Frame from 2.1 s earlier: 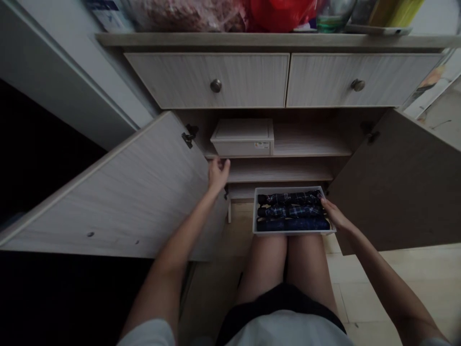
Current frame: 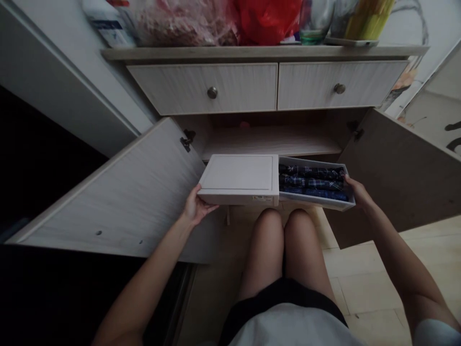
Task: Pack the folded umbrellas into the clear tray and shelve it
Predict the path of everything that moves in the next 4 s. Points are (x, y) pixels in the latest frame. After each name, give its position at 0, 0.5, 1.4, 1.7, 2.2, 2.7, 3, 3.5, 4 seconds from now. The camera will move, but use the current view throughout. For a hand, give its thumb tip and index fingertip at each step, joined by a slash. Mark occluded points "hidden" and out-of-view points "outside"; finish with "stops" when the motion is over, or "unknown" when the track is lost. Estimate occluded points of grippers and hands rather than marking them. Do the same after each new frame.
white plastic box sleeve: (240, 179) (253, 181) (265, 179) (269, 174) (272, 147) (272, 144) (272, 144) (271, 137) (270, 132)
left hand: (202, 186)/(210, 185) (215, 188)/(221, 187) (228, 186)/(234, 186) (236, 182)/(239, 182) (254, 162)/(249, 160) (255, 156)/(250, 160) (259, 155)/(248, 147) (265, 155)/(258, 140) (265, 143)/(259, 129)
right hand: (341, 174)/(336, 178) (325, 172)/(323, 176) (304, 175)/(295, 171) (297, 186)/(304, 168) (296, 147)/(300, 139) unknown

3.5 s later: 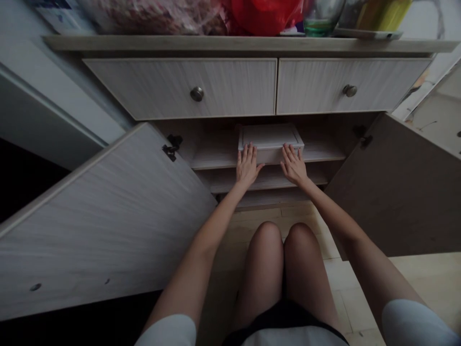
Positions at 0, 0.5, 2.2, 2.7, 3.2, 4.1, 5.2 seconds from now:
left cabinet door: (110, 223) (110, 223) (117, 220) (166, 211) (213, 178) (219, 165) (221, 165)
right cabinet door: (396, 188) (396, 188) hidden (369, 188) (339, 168) (325, 160) (324, 163)
left hand: (264, 163)/(256, 147) (263, 150)/(257, 133) (43, 286)/(72, 238) (151, 267)/(152, 262) (251, 202)/(251, 200) (271, 158)/(270, 160) (269, 157)/(266, 153)
right hand: (281, 163)/(282, 148) (278, 147)/(279, 134) unknown

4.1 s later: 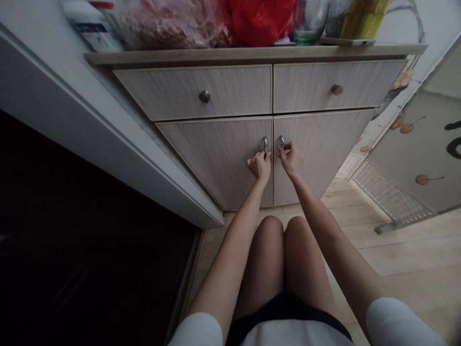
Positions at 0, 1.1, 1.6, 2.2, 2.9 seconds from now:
left hand: (269, 153)/(268, 155) (268, 152)/(265, 149) (260, 206)/(262, 189) (251, 161)/(254, 147) (268, 148)/(267, 145)
right hand: (280, 146)/(283, 149) (277, 141)/(280, 142) (288, 205)/(281, 192) (290, 162)/(289, 142) (279, 144)/(281, 144)

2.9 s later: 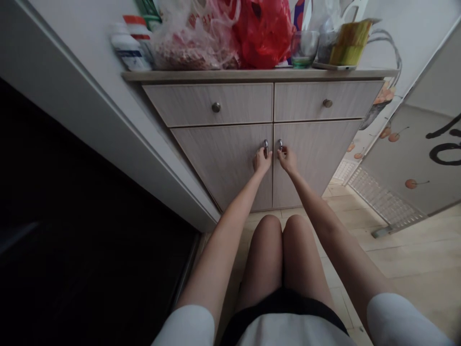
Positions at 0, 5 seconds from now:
left cabinet door: (228, 164) (146, 202)
right cabinet door: (313, 161) (370, 174)
right hand: (278, 149)/(280, 149) (284, 154)/(281, 139)

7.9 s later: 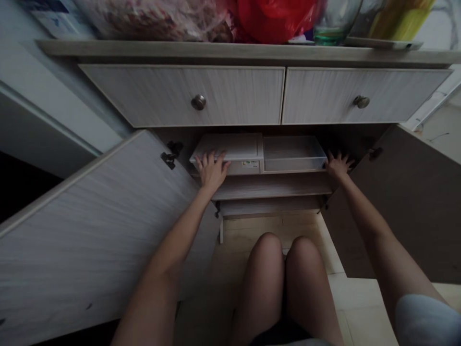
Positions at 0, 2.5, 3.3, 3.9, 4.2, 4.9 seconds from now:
left cabinet door: (104, 235) (166, 220) (222, 184) (222, 175) stops
right cabinet door: (407, 199) (390, 212) (332, 180) (328, 172) stops
left hand: (230, 163)/(227, 153) (115, 300)/(125, 277) (269, 183)/(269, 182) (275, 164)/(273, 166) (275, 160)/(273, 163) (276, 159)/(272, 162)
right hand: (323, 160)/(329, 152) outside/(442, 260) (301, 173)/(301, 177) (289, 157)/(290, 160) (287, 154)/(289, 157) (286, 154)/(288, 155)

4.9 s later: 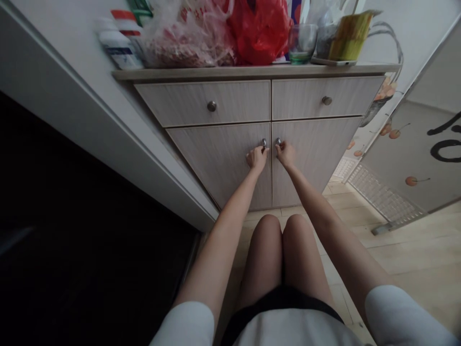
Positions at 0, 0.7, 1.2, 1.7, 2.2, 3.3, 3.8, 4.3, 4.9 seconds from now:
left cabinet door: (225, 164) (226, 166) (226, 166) (226, 166) (225, 166) (185, 202) (156, 209) (145, 206) (145, 206)
right cabinet door: (312, 158) (312, 162) (312, 162) (312, 162) (312, 160) (355, 184) (382, 186) stops
left hand: (268, 149)/(266, 152) (231, 145)/(247, 172) unknown
right hand: (276, 145)/(279, 146) (313, 132)/(300, 160) unknown

